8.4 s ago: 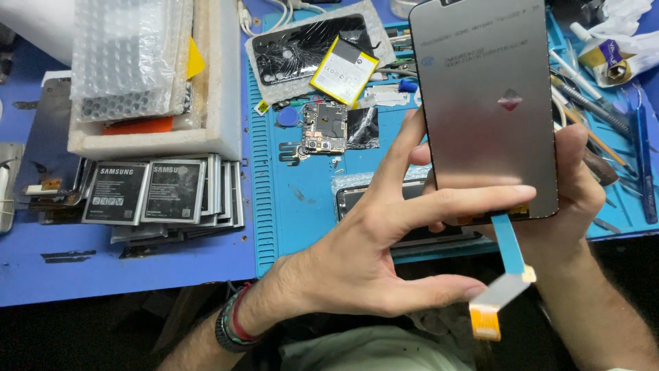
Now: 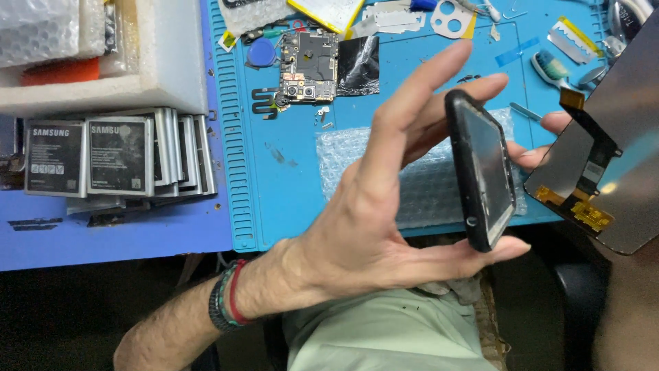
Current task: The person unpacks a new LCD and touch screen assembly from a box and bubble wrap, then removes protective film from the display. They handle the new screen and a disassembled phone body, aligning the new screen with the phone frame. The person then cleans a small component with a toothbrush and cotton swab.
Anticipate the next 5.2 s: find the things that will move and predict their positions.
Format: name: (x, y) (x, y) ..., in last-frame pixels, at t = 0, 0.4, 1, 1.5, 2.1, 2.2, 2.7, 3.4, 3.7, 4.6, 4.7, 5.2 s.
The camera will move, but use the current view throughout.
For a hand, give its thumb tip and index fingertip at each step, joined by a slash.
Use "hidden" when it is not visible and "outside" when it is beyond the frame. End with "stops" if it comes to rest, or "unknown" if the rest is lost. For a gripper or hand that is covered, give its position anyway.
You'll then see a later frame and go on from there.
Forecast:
replacement LCD touch screen with flex cable: hidden (616, 147) (584, 99) (569, 118) (548, 106) (528, 106) (492, 101) (504, 63) (438, 77) (506, 58) (520, 56) (499, 56)
black disassembled phone frame: (480, 170) (449, 125) (285, 94) (295, 90) (386, 87) (398, 94) (413, 97) (442, 68) (417, 70) (402, 81) stops
left hand: (521, 258)/(460, 55) (489, 230)/(436, 30) (302, 188)/(316, 65) (319, 175)/(325, 35) (419, 195)/outside (429, 196)/outside (433, 190)/outside (449, 190)/(414, 4) (441, 197)/(403, 9) (443, 187)/outside (445, 187)/outside (438, 181)/outside

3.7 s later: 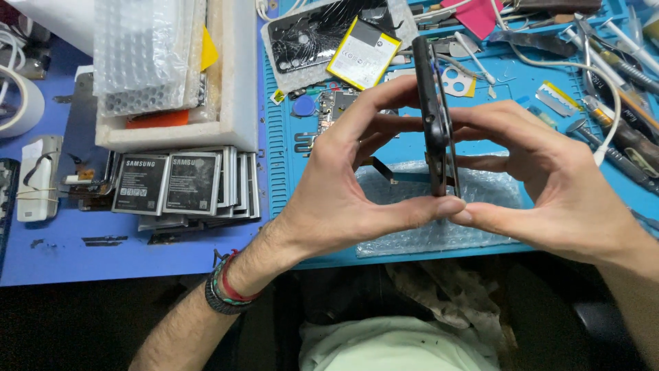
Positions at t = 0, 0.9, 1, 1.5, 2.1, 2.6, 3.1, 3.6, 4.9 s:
replacement LCD touch screen with flex cable: (446, 124) (496, 111) (506, 110) (491, 109) (417, 119) (399, 122) (400, 124) (397, 124) (339, 101)
black disassembled phone frame: (431, 118) (421, 125) (425, 125) (422, 125) (399, 120) (385, 122) (388, 127) (384, 129) (334, 108)
left hand: (453, 209)/(420, 80) (454, 200)/(409, 75) (456, 200)/(411, 74) (450, 195)/(408, 68) (442, 202)/(406, 90) (429, 202)/(400, 103) (432, 212)/(404, 94) (430, 214)/(402, 95) (336, 112)/(341, 56)
right hand: (456, 215)/(448, 117) (492, 206)/(491, 100) (498, 204)/(496, 91) (485, 204)/(487, 93) (447, 213)/(446, 116) (441, 211)/(433, 120) (438, 214)/(432, 123) (435, 216)/(428, 123) (484, 155)/(512, 115)

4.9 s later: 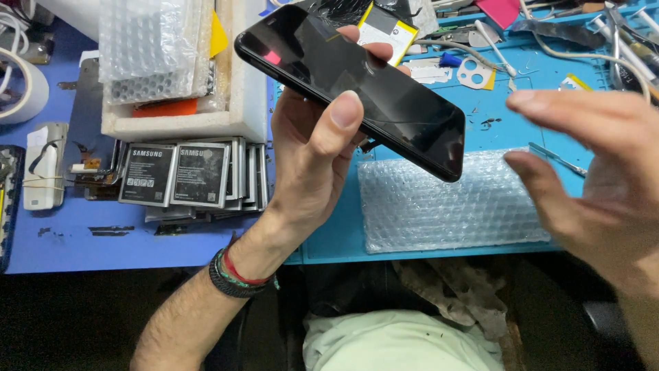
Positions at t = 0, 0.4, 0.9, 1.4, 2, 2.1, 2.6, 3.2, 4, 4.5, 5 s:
replacement LCD touch screen with flex cable: (355, 91) (367, 99) (364, 100) (412, 91) hidden hidden hidden hidden hidden hidden hidden
black disassembled phone frame: (350, 98) (362, 106) (359, 107) (409, 94) (485, 150) (472, 167) (449, 194) (447, 198) (440, 196) stops
left hand: (353, 102)/(358, 42) (358, 102)/(367, 49) (383, 134)/(375, 53) (448, 138)/(409, 66) (394, 180)/(370, 79) (431, 237)/(403, 99) (428, 245)/(426, 151) (425, 246)/(415, 160) (420, 257)/(402, 153) (430, 239)/(406, 157) (426, 245)/(406, 159)
right hand: (505, 150)/(539, 108) (474, 161)/(470, 153) (426, 195)/(430, 150) (471, 148)/(454, 101) (519, 124)/(474, 119) (499, 137)/(454, 139) (468, 162)/(438, 169) (494, 145)/(472, 133) (574, 134)/(547, 116) (514, 242)/(515, 150) (515, 241)/(516, 144)

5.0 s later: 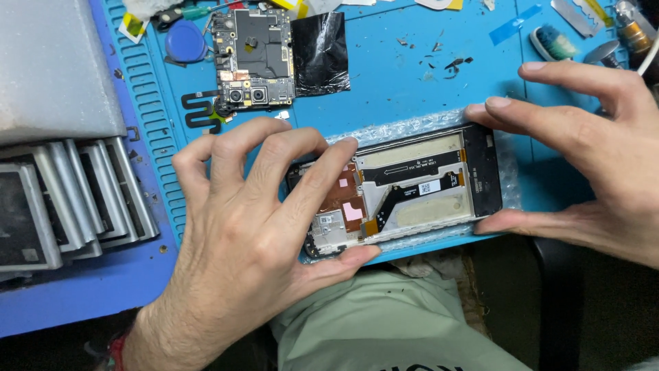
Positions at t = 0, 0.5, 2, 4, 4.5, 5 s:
left hand: (382, 252)/(343, 144) (252, 332)/(252, 330) outside unknown
right hand: (488, 225)/(497, 100) (577, 292)/(551, 238) (532, 305)/(522, 301) (495, 265)/(499, 263) (549, 216)/(599, 135) (604, 46)/(631, 13)

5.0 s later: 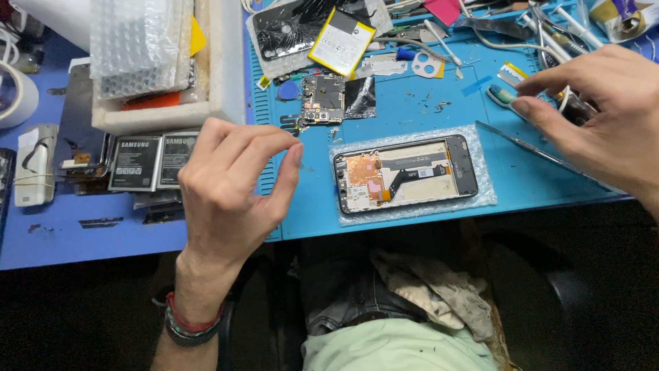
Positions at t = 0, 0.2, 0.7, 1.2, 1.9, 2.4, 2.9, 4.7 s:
tiny dark phone component: hidden hidden hidden hidden hidden (373, 83) (488, 46) (414, 47)
clear plastic bottle of cleaning liquid: hidden hidden hidden hidden outside (487, 15) (620, 106) hidden
left hand: (296, 140)/(294, 148) (309, 159)/(307, 171) (315, 160)/(310, 173) (319, 86)/(307, 96) (330, 87)/(322, 87) (369, 85)/(375, 85) (480, 46)/(488, 50) (410, 46)/(416, 51)
right hand: (514, 101)/(524, 85) (541, 86)/(549, 69) (495, 78)/(505, 69) (507, 92)/(511, 77) (518, 45)/(524, 23) unknown

